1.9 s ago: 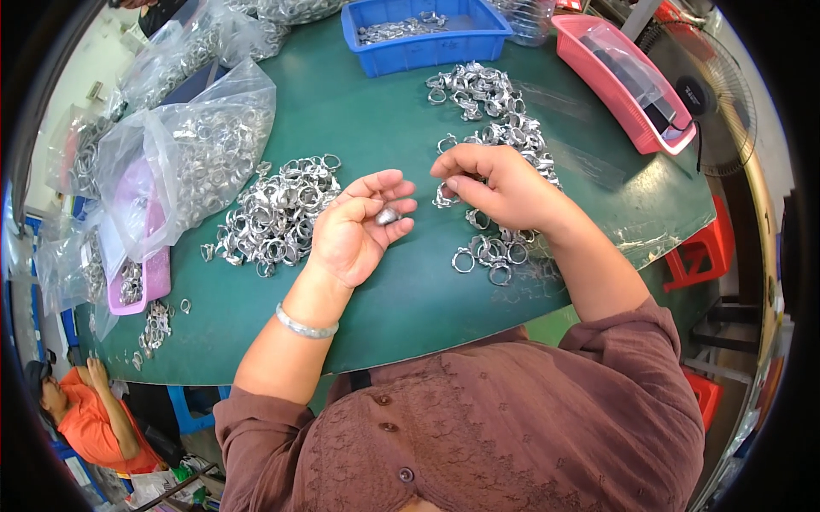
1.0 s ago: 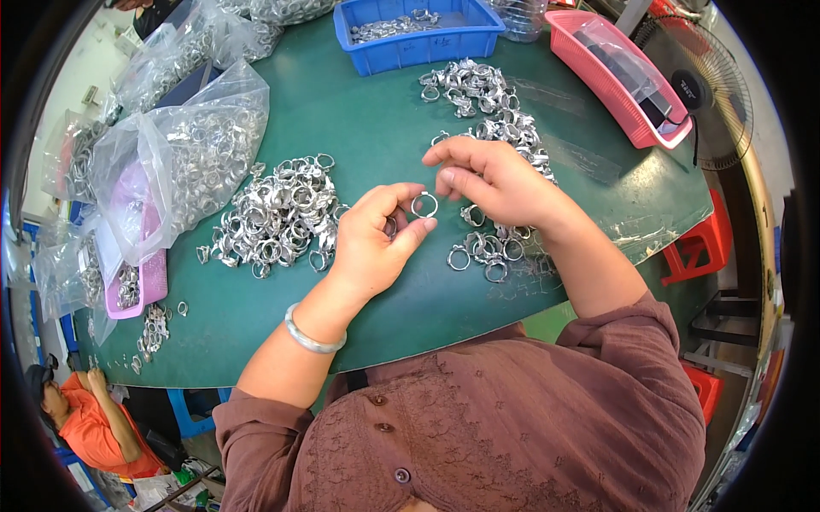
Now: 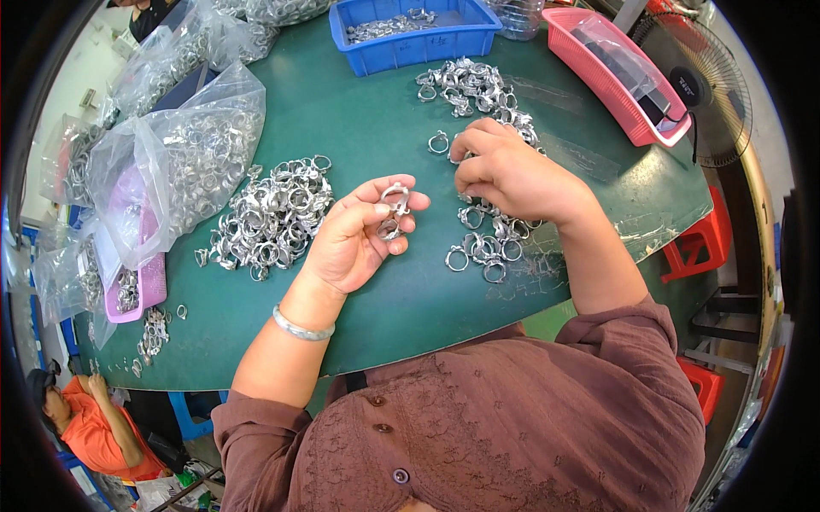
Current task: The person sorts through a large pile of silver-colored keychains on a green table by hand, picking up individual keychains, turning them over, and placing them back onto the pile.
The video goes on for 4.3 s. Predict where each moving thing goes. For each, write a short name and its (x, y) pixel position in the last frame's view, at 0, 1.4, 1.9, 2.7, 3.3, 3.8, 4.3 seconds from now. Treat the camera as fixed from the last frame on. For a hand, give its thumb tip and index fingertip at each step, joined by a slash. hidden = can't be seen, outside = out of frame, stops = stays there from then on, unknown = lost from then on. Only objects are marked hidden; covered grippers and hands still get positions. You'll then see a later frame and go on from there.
left hand: (385, 203)/(408, 179) (419, 218)/(404, 164) (417, 216)/(412, 171) (415, 209)/(414, 191) (421, 218)/(404, 198) (413, 218)/(402, 201) (412, 216)/(392, 196)
right hand: (477, 192)/(470, 188) (442, 207)/(422, 174) (440, 196)/(423, 171) (433, 197)/(423, 185) (433, 197)/(425, 188) (435, 202)/(421, 194) (426, 179)/(417, 171)

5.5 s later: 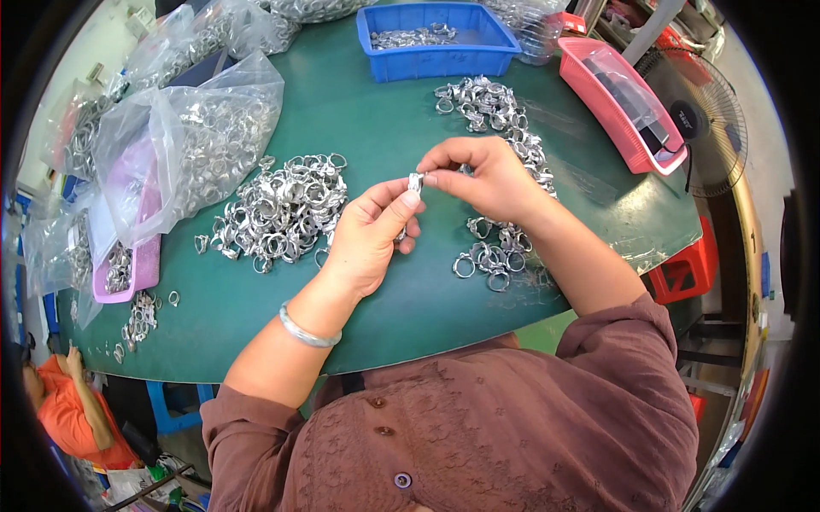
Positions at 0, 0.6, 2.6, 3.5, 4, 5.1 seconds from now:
bunch of silver keychains: (400, 234) (385, 214) (392, 215) (391, 220) (392, 216) (392, 208)
silver ring keychain: (415, 183) (419, 192) (413, 199) (414, 205) (390, 195) hidden
silver ring keychain: hidden hidden (470, 168) (446, 169) (439, 174) (419, 190)
left hand: (413, 193)/(419, 185) (419, 213)/(411, 174) (422, 214)/(409, 185) (420, 221)/(409, 194) (398, 204)/(402, 179) (417, 199)/(416, 178)
right hand: (430, 179)/(424, 173) (440, 192)/(427, 177) (475, 177)/(473, 159) (448, 184)/(441, 160) (443, 191)/(435, 153) (450, 197)/(426, 155)

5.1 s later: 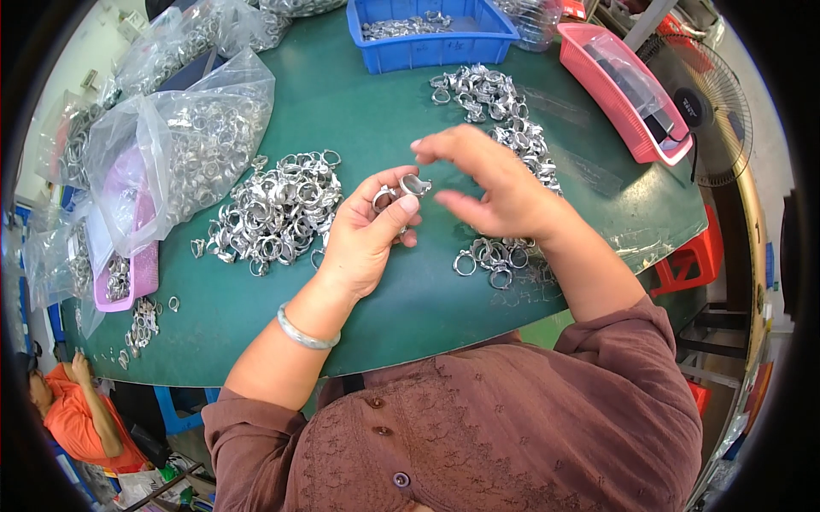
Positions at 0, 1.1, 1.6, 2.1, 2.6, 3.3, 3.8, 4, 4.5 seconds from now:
bunch of silver keychains: (387, 205) (385, 216) (385, 215) (382, 214) (384, 216) (392, 210) (393, 221) (395, 223) (392, 213)
silver ring keychain: hidden (427, 175) (423, 179) (423, 181) (408, 180) hidden hidden hidden hidden
silver ring keychain: hidden hidden hidden hidden hidden (456, 161) (435, 162) (425, 175) (420, 196)
left hand: (412, 196)/(411, 172) (402, 194)/(404, 185) (410, 200)/(410, 188) (421, 208)/(405, 175) (394, 185)/(402, 169) (372, 183)/(398, 168) (393, 188)/(403, 184) (391, 182)/(410, 192) (432, 217)/(422, 194)
right hand: (448, 192)/(420, 150) (441, 178)/(424, 161) (440, 175)/(423, 155) (439, 177)/(424, 157) (438, 189)/(419, 158) (470, 157)/(467, 147) (446, 172)/(437, 159) (438, 187)/(424, 150) (442, 191)/(421, 149)

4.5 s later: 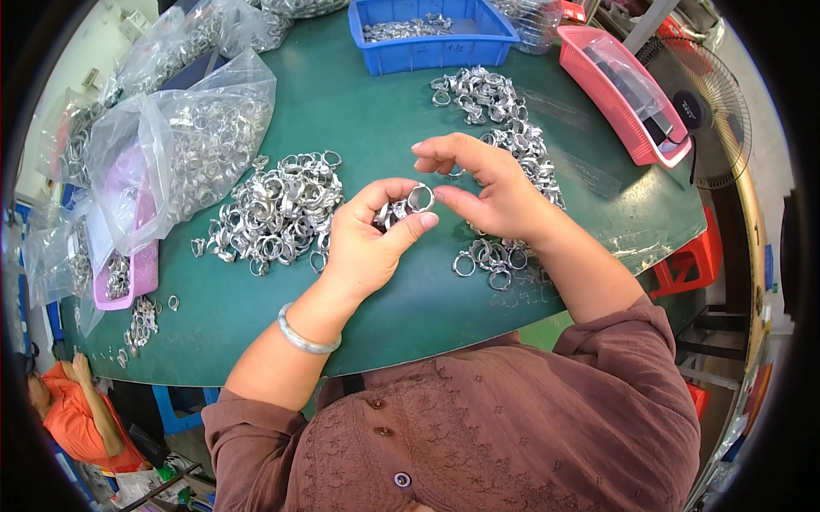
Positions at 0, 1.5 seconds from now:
left hand: (432, 218)/(422, 195) (363, 177)/(398, 183)
right hand: (442, 192)/(421, 150) (453, 183)/(442, 158)

